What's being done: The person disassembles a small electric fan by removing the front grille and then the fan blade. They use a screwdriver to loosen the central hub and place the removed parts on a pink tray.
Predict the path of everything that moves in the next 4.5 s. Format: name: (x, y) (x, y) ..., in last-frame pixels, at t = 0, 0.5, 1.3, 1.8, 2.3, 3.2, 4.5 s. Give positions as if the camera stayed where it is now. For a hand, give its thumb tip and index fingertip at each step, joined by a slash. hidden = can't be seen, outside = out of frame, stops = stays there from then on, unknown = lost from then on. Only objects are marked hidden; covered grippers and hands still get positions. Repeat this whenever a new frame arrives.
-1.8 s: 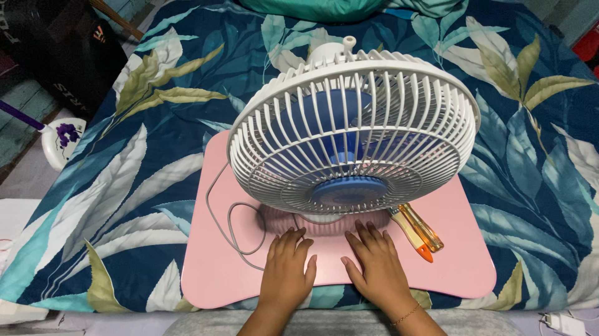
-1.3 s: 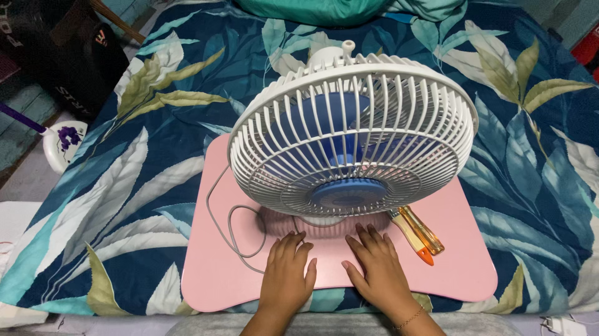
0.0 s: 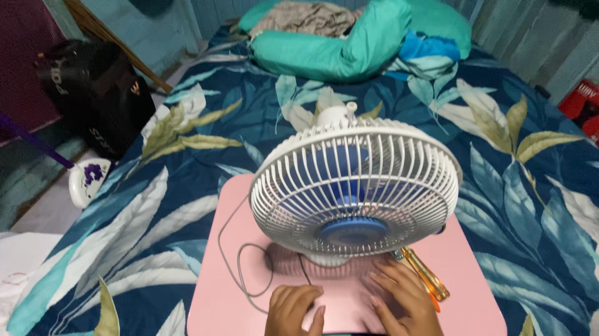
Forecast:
left hand: (320, 308)/(317, 292) (334, 240)/(329, 226) (375, 123)/(364, 110) (376, 116)/(360, 103) (246, 178)/(268, 154) (302, 239)/(306, 223) (319, 245)/(323, 227)
right hand: (375, 301)/(376, 278) (446, 200)/(459, 179) (390, 122)/(378, 111) (386, 119)/(378, 112) (471, 190)/(434, 158) (376, 232)/(377, 213) (353, 234)/(353, 216)

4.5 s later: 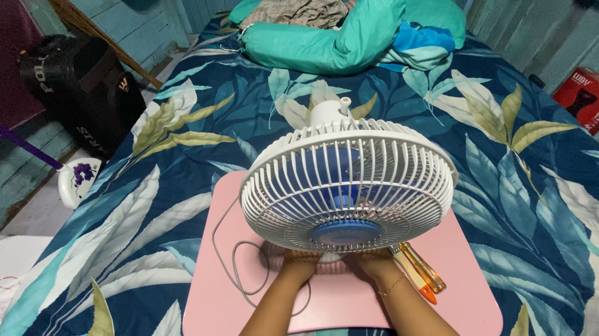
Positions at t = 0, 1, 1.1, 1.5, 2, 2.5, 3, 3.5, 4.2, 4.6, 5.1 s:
left hand: (316, 247)/(319, 229) (316, 237)/(315, 224) (320, 242)/(319, 230) (321, 264)/(323, 249) (312, 253)/(325, 248) (317, 253)/(329, 247) (320, 255)/(331, 248) (318, 255)/(330, 250) (318, 256)/(333, 250) (318, 255)/(332, 250) (316, 251)/(330, 246)
right hand: (349, 237)/(348, 219) (348, 240)/(347, 222) (348, 240)/(347, 222) (350, 242)/(348, 223) (350, 245)/(349, 226) (347, 247)/(347, 227) (340, 250)/(340, 231) (336, 258)/(337, 238) (337, 259)/(339, 238) (353, 247)/(354, 230) (354, 239)/(353, 224)

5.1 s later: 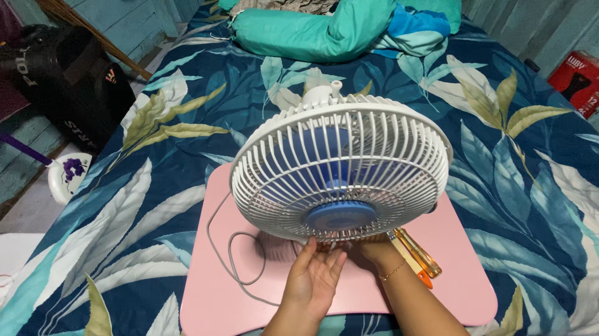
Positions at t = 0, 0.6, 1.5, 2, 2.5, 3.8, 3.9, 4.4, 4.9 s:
left hand: (311, 240)/(325, 235) (313, 240)/(326, 233) (295, 258)/(318, 254) (442, 212)/(455, 175) (442, 177)/(453, 146) (448, 202)/(464, 160) (456, 220)/(469, 188) (357, 121)/(343, 92) (354, 101)/(332, 114)
right hand: (349, 228)/(349, 212) (347, 220)/(348, 207) (453, 182)/(418, 167) (456, 162)/(423, 141) (440, 151)/(427, 139) (463, 138)/(430, 138) (467, 142)/(433, 138) (437, 121)/(405, 99) (389, 107)/(376, 106)

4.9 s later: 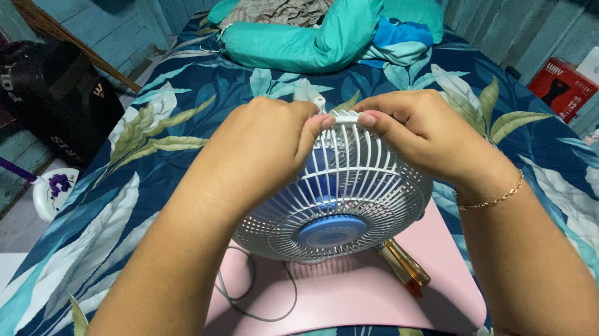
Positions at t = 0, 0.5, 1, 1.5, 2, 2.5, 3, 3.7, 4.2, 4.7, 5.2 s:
white front fan grille with blue center cap: (329, 193) (331, 194) (322, 195) (310, 232) (301, 236) (301, 241) (338, 193) (336, 196) (335, 199) (329, 200) (337, 197)
left hand: (329, 115)/(310, 127) (327, 117)/(316, 126) (232, 177)/(241, 149) (222, 199)/(232, 173) (215, 189)/(229, 173) (211, 186)/(226, 174) (219, 194)/(234, 178) (221, 190)/(236, 178) (224, 206)/(233, 183) (255, 242)/(257, 211) (272, 241)/(280, 213)
right hand: (364, 120)/(353, 119) (367, 120)/(353, 122) (348, 124)/(336, 98) (237, 184)/(258, 165) (236, 180)/(251, 171) (230, 175)/(241, 168) (255, 237)/(237, 192) (250, 246)/(250, 227) (271, 295)/(261, 283) (249, 287)/(231, 255) (258, 275)/(236, 248)

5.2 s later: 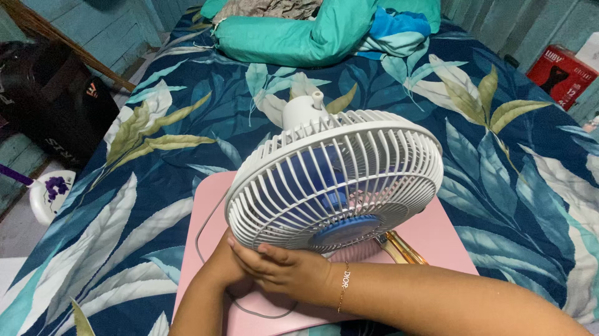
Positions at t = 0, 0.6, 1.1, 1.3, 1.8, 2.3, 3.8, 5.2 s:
left hand: (273, 238)/(280, 210) (282, 234)/(289, 212) (233, 237)/(247, 210) (257, 173)/(258, 134) (327, 146)/(331, 117) (314, 156)/(337, 108) (372, 189)/(349, 153) (356, 205)/(297, 125)
right hand: (260, 274)/(237, 248) (264, 278)/(250, 252) (296, 262)/(299, 256) (292, 236)/(325, 182) (292, 239)/(330, 171) (287, 239)/(326, 183) (358, 139)/(350, 115) (343, 144)/(347, 121)

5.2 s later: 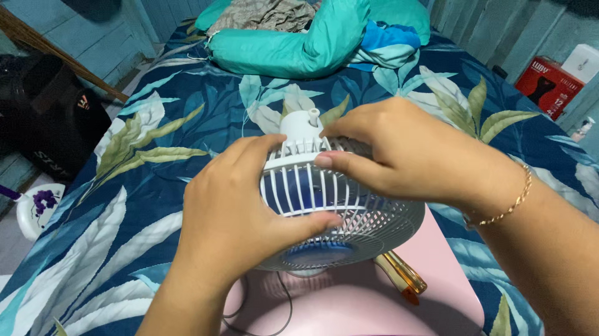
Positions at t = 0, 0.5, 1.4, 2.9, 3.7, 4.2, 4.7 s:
white electric fan body with blue blade: (311, 189) (312, 186) (316, 188) (313, 184) (311, 166) stops
left hand: (336, 222)/(278, 142) (343, 214)/(288, 155) (293, 195)/(276, 199) (284, 219)/(247, 152) (303, 241)/(257, 183) (312, 244)/(241, 208) (309, 238)/(244, 205)
right hand: (323, 161)/(328, 137) (323, 147)/(339, 145) (316, 150)/(330, 143) (371, 253)/(425, 198) (412, 219)/(394, 205) (402, 220)/(386, 198) (399, 215)/(384, 194)

